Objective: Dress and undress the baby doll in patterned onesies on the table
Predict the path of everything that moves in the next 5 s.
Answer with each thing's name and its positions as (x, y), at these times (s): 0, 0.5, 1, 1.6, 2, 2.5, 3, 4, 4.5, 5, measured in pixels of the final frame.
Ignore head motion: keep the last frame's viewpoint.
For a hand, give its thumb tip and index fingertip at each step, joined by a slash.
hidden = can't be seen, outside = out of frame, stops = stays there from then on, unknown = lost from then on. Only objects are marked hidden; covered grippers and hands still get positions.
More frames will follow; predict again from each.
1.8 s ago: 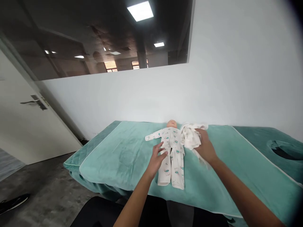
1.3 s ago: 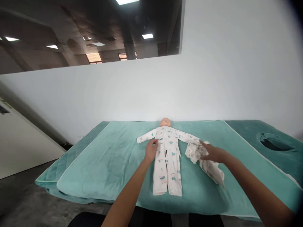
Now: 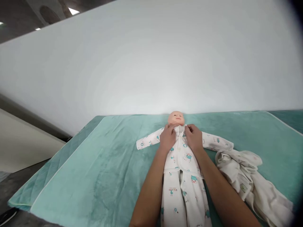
teal-patterned baby top: (180, 145) (180, 145) (180, 145) (180, 145) (180, 145) (180, 145) (180, 145) (184, 144) (156, 157) (149, 162)
left hand: (173, 131)/(179, 127) (178, 138)/(183, 137) (182, 139)/(187, 137) (185, 148)/(190, 148) (191, 147)/(193, 148) (190, 148)/(192, 146) (187, 148)/(189, 146) (177, 145)/(178, 146) (141, 155)/(142, 153) (142, 170)/(140, 156)
right hand: (186, 127)/(185, 131) (183, 141)/(184, 145) (188, 138)/(187, 141) (188, 152)/(193, 154) (197, 152)/(198, 157) (194, 149)/(191, 151) (191, 147)/(189, 148) (193, 146)/(193, 147) unknown

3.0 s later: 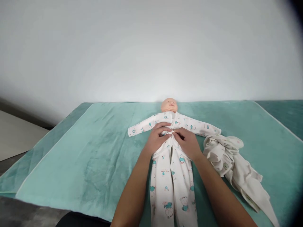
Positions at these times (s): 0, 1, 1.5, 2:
teal-patterned baby top: (172, 125) (168, 131) (140, 149) (134, 154)
left hand: (171, 134)/(173, 132) (162, 132)/(163, 133) (125, 144)/(127, 143) (127, 159)/(124, 146)

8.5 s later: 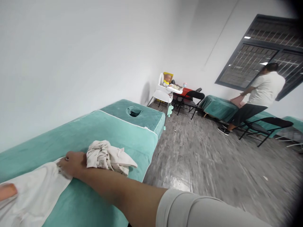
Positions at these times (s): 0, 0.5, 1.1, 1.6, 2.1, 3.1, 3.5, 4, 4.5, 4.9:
teal-patterned baby top: (38, 192) (43, 189) (61, 179) (93, 157) stops
right hand: (58, 162)/(64, 164) (66, 155)/(72, 159) (88, 147)/(90, 144) (2, 208)/(18, 181) (12, 204)/(49, 186) outside outside outside unknown

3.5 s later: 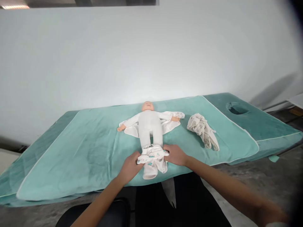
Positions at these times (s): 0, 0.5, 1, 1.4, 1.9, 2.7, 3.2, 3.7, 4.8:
baby doll: (150, 122) (150, 122) (150, 122) (150, 122) (150, 122) (149, 118) (97, 112) (87, 121) (87, 121)
teal-patterned baby pants: (152, 160) (157, 166) (137, 185) (134, 155) (122, 149) (112, 148) (112, 148) (112, 148) hidden
white baby top: (196, 124) (196, 124) (196, 124) (196, 124) (203, 123) (192, 122) stops
white faintly printed baby pants: (209, 137) (209, 137) (209, 137) (209, 137) (215, 142) (186, 161) stops
left hand: (143, 160)/(140, 162) (151, 174)/(150, 165) (128, 176)/(132, 170) (119, 154)/(130, 142) (106, 146)/(110, 141) (147, 121)/(148, 122) (93, 116)/(97, 120) (84, 126)/(81, 121) unknown
right hand: (164, 157)/(165, 154) (164, 169)/(164, 165) (152, 192)/(156, 178) (142, 141)/(142, 136) (197, 127)/(198, 122) (150, 107)/(148, 109) unknown

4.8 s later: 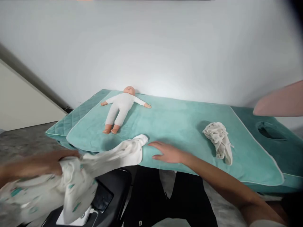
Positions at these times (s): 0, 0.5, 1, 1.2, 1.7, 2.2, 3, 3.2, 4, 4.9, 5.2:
white baby top: (215, 133) (211, 133) (203, 121) (202, 108) (184, 103) (160, 129) (165, 132) (161, 138) (146, 153) (146, 149) (143, 149)
white faintly printed baby pants: (224, 150) (224, 150) (224, 150) (224, 150) (224, 150) (197, 142) (190, 140) stops
right hand: (153, 158)/(146, 146) (215, 133)/(219, 127) (219, 100)/(221, 102) (220, 80)/(220, 85) (228, 88)/(228, 85) (203, 134)/(203, 136) (174, 117)/(175, 124) (173, 124)/(176, 128) (180, 129)/(174, 129) (154, 131)/(155, 131) (132, 129)/(133, 128)

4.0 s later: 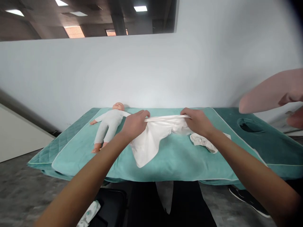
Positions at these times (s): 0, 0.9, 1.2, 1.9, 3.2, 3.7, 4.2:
baby doll: (113, 119) (113, 119) (113, 119) (120, 114) (157, 126) stops
white faintly printed baby pants: (206, 143) (206, 143) (206, 143) (206, 143) (175, 130) (175, 136) hidden
teal blanket with white trim: (156, 145) (156, 145) (156, 145) (156, 145) (157, 138) (150, 140) (164, 122)
left hand: (146, 121)/(149, 119) (147, 121)/(142, 121) (110, 119)/(103, 117) (114, 116)/(116, 117) (84, 142)/(73, 146) unknown
right hand: (189, 119)/(183, 118) (167, 120)/(169, 120) (148, 115)/(149, 114) (126, 102)/(129, 106) (166, 119)/(168, 121) (199, 121)/(210, 118) unknown

